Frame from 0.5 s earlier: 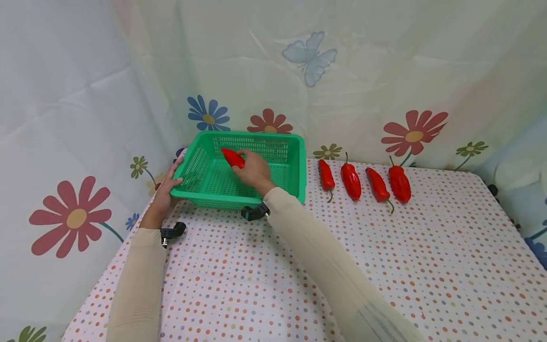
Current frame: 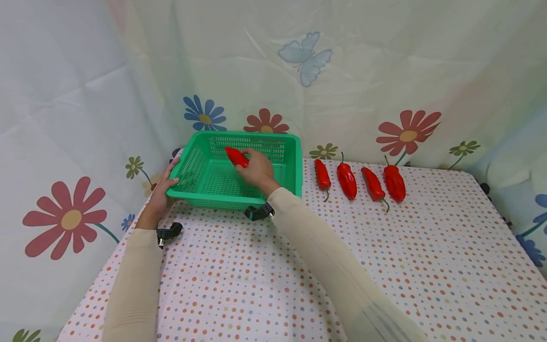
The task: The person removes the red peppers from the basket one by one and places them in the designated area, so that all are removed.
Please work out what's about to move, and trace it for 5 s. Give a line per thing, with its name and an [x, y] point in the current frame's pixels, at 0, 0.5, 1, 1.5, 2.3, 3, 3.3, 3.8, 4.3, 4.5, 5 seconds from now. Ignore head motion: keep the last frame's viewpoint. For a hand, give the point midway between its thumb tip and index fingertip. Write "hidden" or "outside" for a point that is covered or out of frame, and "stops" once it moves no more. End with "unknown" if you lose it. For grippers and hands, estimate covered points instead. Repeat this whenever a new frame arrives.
red pepper: [238, 158] [246, 156] [249, 155] [254, 152] [261, 146] [267, 142] [268, 140] [277, 138] [289, 138] [294, 139] [309, 140]
right hand: [251, 159] [260, 157] [263, 156] [268, 154] [275, 147] [281, 143] [284, 142] [292, 140] [304, 140] [309, 141] [324, 142]

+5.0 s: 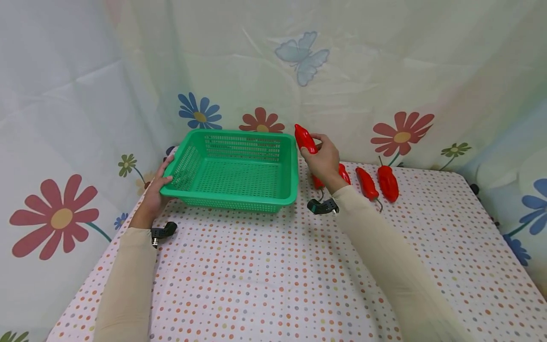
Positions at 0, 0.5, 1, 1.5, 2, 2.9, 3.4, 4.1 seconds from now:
red pepper: [305, 140] [321, 139] [335, 142] [349, 145] [363, 148] [399, 157] [411, 167] hidden
right hand: [320, 142] [336, 143] [350, 144] [364, 146] [378, 150] [417, 159] [429, 171] unknown

